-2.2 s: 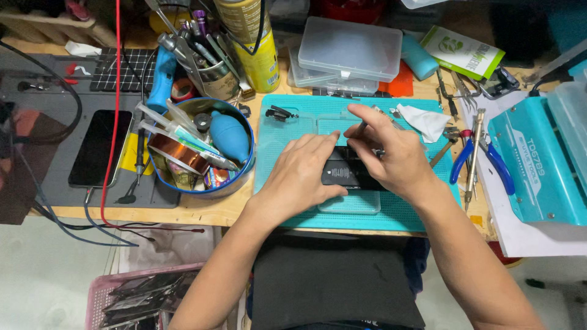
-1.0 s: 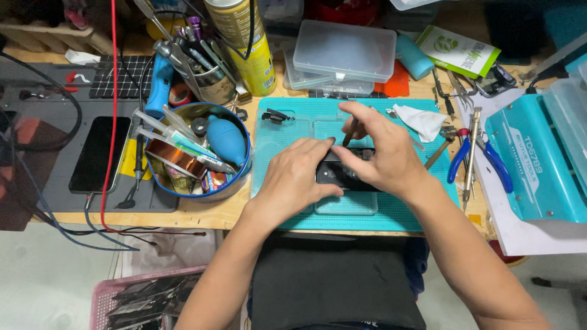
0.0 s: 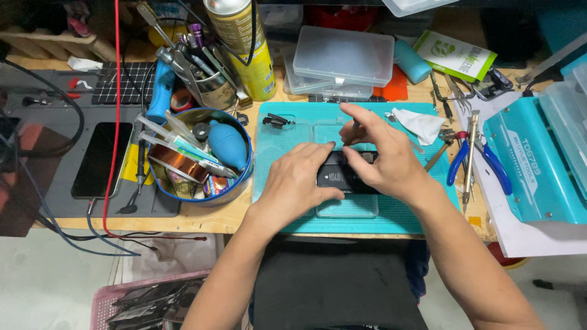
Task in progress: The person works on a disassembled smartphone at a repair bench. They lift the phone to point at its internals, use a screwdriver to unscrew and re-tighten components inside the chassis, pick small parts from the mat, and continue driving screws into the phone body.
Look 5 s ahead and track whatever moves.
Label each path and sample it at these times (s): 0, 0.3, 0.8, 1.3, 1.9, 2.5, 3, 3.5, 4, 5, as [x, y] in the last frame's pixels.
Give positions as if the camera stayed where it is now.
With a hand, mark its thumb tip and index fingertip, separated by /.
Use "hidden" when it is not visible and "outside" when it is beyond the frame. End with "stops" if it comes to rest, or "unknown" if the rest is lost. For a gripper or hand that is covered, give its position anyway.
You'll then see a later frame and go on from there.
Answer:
brown precision screwdriver with blue ring: [351, 136] [354, 134] [354, 132] [350, 101] [347, 95] [376, 108] [348, 134] [340, 141] [334, 143] [333, 139]
left hand: [340, 198]/[334, 143] [340, 198]/[333, 144] [341, 197]/[334, 143] [312, 181]/[293, 137] [287, 159]/[288, 136] [322, 182]/[308, 137] [335, 199]/[319, 132] stops
right hand: [343, 151]/[347, 103] [345, 148]/[352, 102] [347, 148]/[353, 99] [344, 108]/[345, 101] [344, 99]/[345, 97] [367, 115]/[369, 106] [342, 146]/[346, 105] [336, 153]/[333, 118] [333, 155]/[325, 124] [327, 151]/[324, 119]

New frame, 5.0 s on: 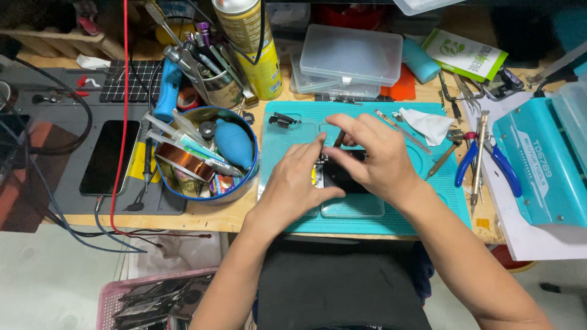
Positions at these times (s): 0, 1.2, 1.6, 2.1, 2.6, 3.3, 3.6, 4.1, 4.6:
brown precision screwdriver with blue ring: [339, 139] [337, 140] [342, 137] [340, 140] [340, 140] [340, 138] [343, 136] [361, 99] [350, 98]
left hand: [341, 196]/[324, 132] [338, 194]/[327, 152] [341, 196]/[323, 130] [341, 197]/[323, 125] [341, 196]/[322, 126] [342, 197]/[321, 126] [341, 197]/[321, 126] [330, 181]/[311, 125] [339, 180]/[329, 133]
right hand: [333, 151]/[331, 118] [334, 156]/[326, 118] [333, 156]/[329, 110] [334, 157]/[332, 111] [333, 159]/[333, 111] [333, 155]/[333, 108] [335, 155]/[336, 105] [357, 103]/[358, 98] [348, 99]/[347, 97]

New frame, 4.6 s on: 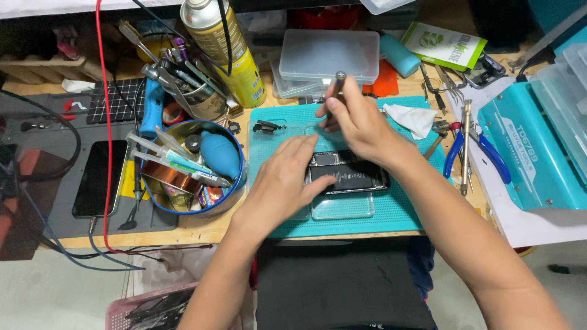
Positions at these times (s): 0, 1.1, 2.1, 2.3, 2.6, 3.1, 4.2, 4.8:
opened smartphone with exposed battery: [344, 172] [343, 173] [343, 173] [342, 173] [343, 168] [343, 149] [315, 132] [317, 133]
brown precision screwdriver with blue ring: [334, 98] [398, 133] [367, 141] [384, 128] [389, 135] hidden [393, 146] [393, 146]
left hand: [330, 181]/[316, 135] [347, 202]/[341, 145] [343, 205]/[339, 135] [337, 204]/[333, 132] [336, 196]/[338, 121] [335, 178]/[325, 103] [316, 140]/[318, 128] [321, 143]/[319, 139]
right hand: [332, 99]/[332, 97] [387, 145]/[397, 118] [364, 139]/[358, 144] [378, 132]/[377, 121] [387, 140]/[388, 130] [366, 124]/[354, 130] [373, 160]/[368, 187] [346, 171]/[344, 194]

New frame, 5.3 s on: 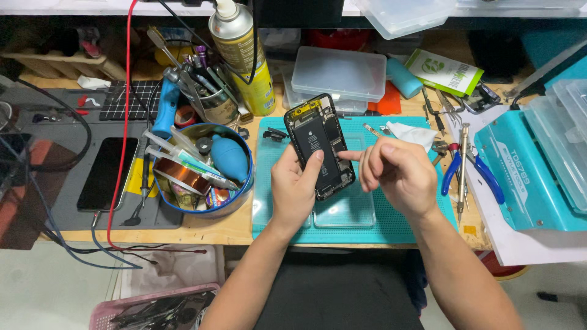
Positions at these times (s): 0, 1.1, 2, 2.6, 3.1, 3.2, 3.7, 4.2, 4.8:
opened smartphone with exposed battery: [319, 147] [320, 152] [325, 164] [327, 172] [331, 180] [331, 181] [332, 182] [329, 179] [323, 159]
left hand: [319, 153]/[322, 143] [318, 154]/[320, 142] [329, 168]/[328, 143] [328, 170]/[324, 155] [330, 177]/[325, 167] [331, 177]/[324, 168] [332, 179]/[326, 168] [330, 176]/[330, 157] [329, 160]/[323, 140]
right hand: [387, 145]/[380, 174] [396, 147]/[391, 176] [385, 167]/[388, 188] [367, 186]/[380, 194] [367, 168]/[371, 174] [368, 167]/[375, 175] [368, 153]/[370, 165] [372, 151]/[374, 167] [392, 157]/[386, 182]

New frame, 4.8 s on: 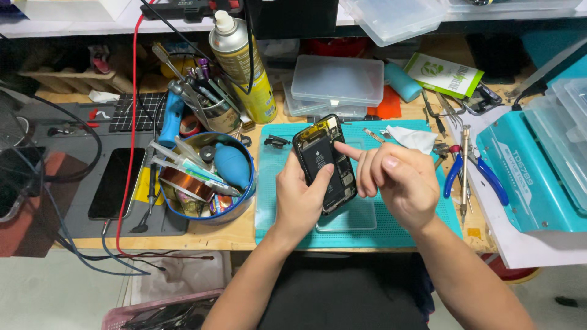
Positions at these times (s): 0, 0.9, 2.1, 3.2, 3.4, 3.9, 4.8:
opened smartphone with exposed battery: [325, 164] [328, 166] [329, 171] [329, 170] [331, 173] stops
left hand: [330, 165]/[324, 146] [333, 170]/[327, 150] [335, 175]/[330, 152] [335, 173]/[329, 153] [336, 174]/[331, 152] [326, 169]/[325, 146] [332, 175]/[328, 152]
right hand: [390, 160]/[386, 186] [395, 144]/[391, 173] [404, 135]/[400, 164] [403, 140]/[398, 171] [410, 127]/[406, 155] [384, 135]/[380, 136] [355, 147]/[355, 134]

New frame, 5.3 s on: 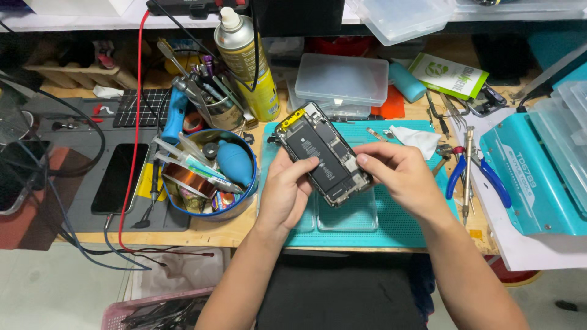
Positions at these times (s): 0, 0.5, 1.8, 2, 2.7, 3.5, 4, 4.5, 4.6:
opened smartphone with exposed battery: [323, 154] [326, 142] [313, 139] [302, 133] [371, 145] [343, 138] [314, 137] [309, 137] [309, 138]
brown precision screwdriver with blue ring: hidden hidden hidden hidden [403, 171] [387, 157] [432, 156] [393, 169] [392, 170]
left hand: [313, 158]/[313, 134] [330, 162]/[332, 152] [323, 160]/[328, 150] [304, 149]/[306, 138] [372, 159]/[379, 140] [346, 152]/[350, 125] [328, 172]/[322, 123] [329, 178]/[316, 121] [329, 178]/[315, 125]
right hand: [361, 158]/[351, 151] [364, 161]/[359, 141] [366, 159]/[360, 153] [386, 146]/[378, 149] [448, 165]/[447, 152] [393, 173]/[410, 174] [419, 163]/[415, 152] [373, 182]/[438, 128] [369, 184]/[424, 138]

